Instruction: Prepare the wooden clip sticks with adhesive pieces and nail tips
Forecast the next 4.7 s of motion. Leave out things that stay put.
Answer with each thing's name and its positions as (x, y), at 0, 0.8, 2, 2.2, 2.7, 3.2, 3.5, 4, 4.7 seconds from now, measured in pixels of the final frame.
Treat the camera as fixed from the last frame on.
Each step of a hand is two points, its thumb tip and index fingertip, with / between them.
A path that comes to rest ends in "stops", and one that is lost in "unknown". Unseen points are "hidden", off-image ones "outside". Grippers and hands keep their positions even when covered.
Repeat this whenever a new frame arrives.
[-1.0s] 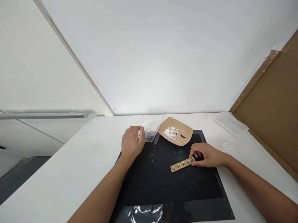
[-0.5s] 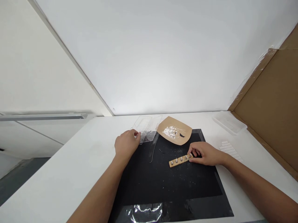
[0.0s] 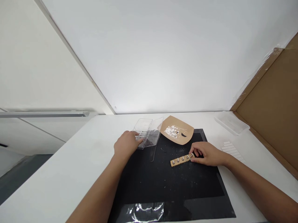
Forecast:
strip of clear nail tips: hidden hidden (151, 126) (162, 133) (182, 157) (183, 173) (183, 176) (189, 182) (186, 172)
left hand: (143, 138)/(138, 135) (143, 134)/(139, 135) (156, 131)/(156, 131) (165, 141)/(162, 140) (183, 167)/(180, 165) (177, 167)/(180, 161) (177, 169)/(181, 165) (179, 173)/(182, 169) (179, 171)/(180, 169)
right hand: (192, 161)/(192, 156) (194, 160)/(193, 157) (198, 161)/(197, 151) (196, 149)/(199, 147) (185, 165)/(181, 154) (183, 174)/(183, 176) (184, 176)/(183, 179) (188, 178)/(186, 180) (185, 168)/(184, 168)

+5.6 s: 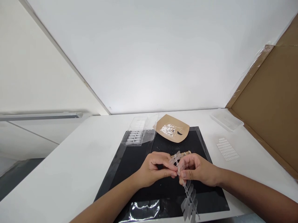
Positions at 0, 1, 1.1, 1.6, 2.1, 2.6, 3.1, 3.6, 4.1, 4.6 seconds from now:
strip of clear nail tips: (185, 185) (183, 173) (183, 173) (183, 172) (180, 174) (181, 176) (180, 175) (180, 177) (183, 176) (185, 175)
left hand: (177, 176)/(178, 173) (173, 165)/(174, 162) (174, 164)/(174, 162) (173, 169)/(174, 163) (174, 169)/(175, 163) (173, 167)/(175, 163) (172, 163)/(175, 159) (174, 167)/(177, 162) (173, 166)/(176, 161) (172, 165)/(174, 160)
right hand: (181, 178)/(180, 174) (180, 166)/(183, 159) (180, 167)/(183, 159) (180, 168)/(183, 161) (178, 164)/(181, 162) (179, 164)/(180, 161) (180, 162)/(181, 154) (176, 177)/(178, 160) (178, 173)/(174, 158) (179, 170)/(174, 156)

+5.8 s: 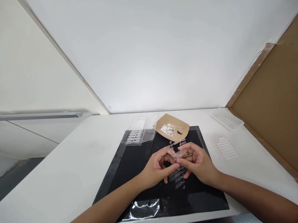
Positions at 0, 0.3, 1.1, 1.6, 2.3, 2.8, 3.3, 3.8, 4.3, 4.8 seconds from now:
strip of clear nail tips: (182, 164) (182, 162) (186, 161) (186, 164) (185, 166) (184, 167) (184, 167) (183, 168) stops
strip of clear nail tips: (174, 163) (173, 161) (138, 128) (132, 129) (136, 132) hidden hidden hidden hidden hidden
left hand: (179, 167)/(176, 158) (178, 163)/(177, 156) (143, 126)/(139, 125) (127, 124)/(128, 124) (136, 128)/(136, 129) (131, 131)/(132, 135) (147, 130)/(142, 130) (146, 131)/(144, 126) (137, 130)/(133, 127) (143, 133)/(132, 125)
right hand: (177, 160)/(178, 150) (178, 161)/(179, 149) (182, 155)/(183, 146) (181, 159)/(181, 150) (179, 162)/(179, 152) (179, 164)/(178, 154) (178, 165)/(178, 154) (178, 166)/(177, 155) (178, 167)/(177, 156) (177, 171)/(177, 159)

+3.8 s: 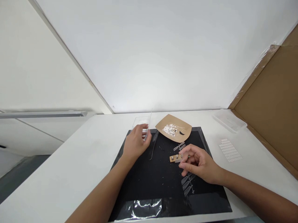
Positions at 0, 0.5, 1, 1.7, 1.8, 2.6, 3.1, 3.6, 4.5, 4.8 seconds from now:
clear plastic nail tip box: (141, 129) (141, 130) (140, 126) (147, 117) (150, 115) stops
single clear nail tip: hidden hidden hidden hidden hidden hidden hidden (178, 158) (160, 148) hidden
left hand: (149, 131)/(147, 126) (140, 130)/(136, 127) (146, 133)/(135, 125) (149, 132)/(148, 130) (153, 136)/(153, 134) (178, 162)/(179, 161) (179, 165)/(181, 162) (176, 161)/(180, 159) (160, 148)/(159, 149) (162, 143)/(160, 146)
right hand: (181, 167)/(180, 155) (181, 167)/(180, 156) (180, 171)/(180, 160) (181, 174)/(179, 161) (181, 173)/(179, 161) (180, 168)/(180, 157) (180, 166)/(176, 155) (180, 166)/(176, 155) (183, 160)/(179, 150) (183, 160)/(178, 150)

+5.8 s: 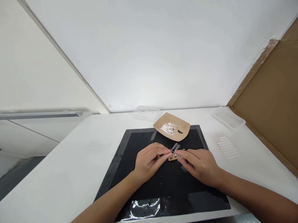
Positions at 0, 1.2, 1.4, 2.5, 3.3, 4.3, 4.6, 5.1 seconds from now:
strip of clear nail tips: (181, 158) (190, 183) (190, 182) (186, 181) (186, 184) (187, 184) (187, 184) (180, 179)
left hand: (170, 154)/(170, 153) (173, 167)/(179, 163) (171, 166)/(180, 160) (174, 166)/(175, 166) (172, 160)/(173, 163) (160, 143)/(161, 142) (161, 144)/(158, 146) (176, 162)/(176, 165)
right hand: (180, 160)/(175, 153) (179, 167)/(181, 165) (179, 165)/(181, 164) (178, 169)/(179, 170) (177, 166)/(181, 164) (178, 161)/(181, 162) (178, 161)/(181, 162) (182, 153)/(183, 155)

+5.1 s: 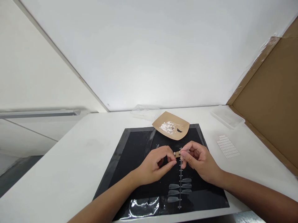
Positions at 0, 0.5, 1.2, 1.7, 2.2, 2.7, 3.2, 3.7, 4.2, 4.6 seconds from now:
strip of clear nail tips: (180, 178) (175, 170) (170, 169) (168, 176) (169, 171) (168, 167) (169, 165) (171, 164) (169, 161) (153, 146)
left hand: (175, 161)/(175, 164) (179, 168)/(178, 166) (176, 158)/(175, 164) (177, 168)/(176, 175) (176, 160)/(174, 166) (175, 155)/(173, 160) (176, 156)/(175, 159) (176, 160)/(177, 162) (172, 157)/(174, 158) (154, 137)/(153, 138)
right hand: (182, 153)/(183, 154) (180, 155)/(180, 154) (178, 164)/(176, 157) (178, 164)/(180, 162) (179, 165)/(180, 163) (181, 159)/(179, 155) (185, 162)/(177, 161) (183, 161)/(178, 159) (181, 164)/(180, 162) (187, 142)/(188, 143)

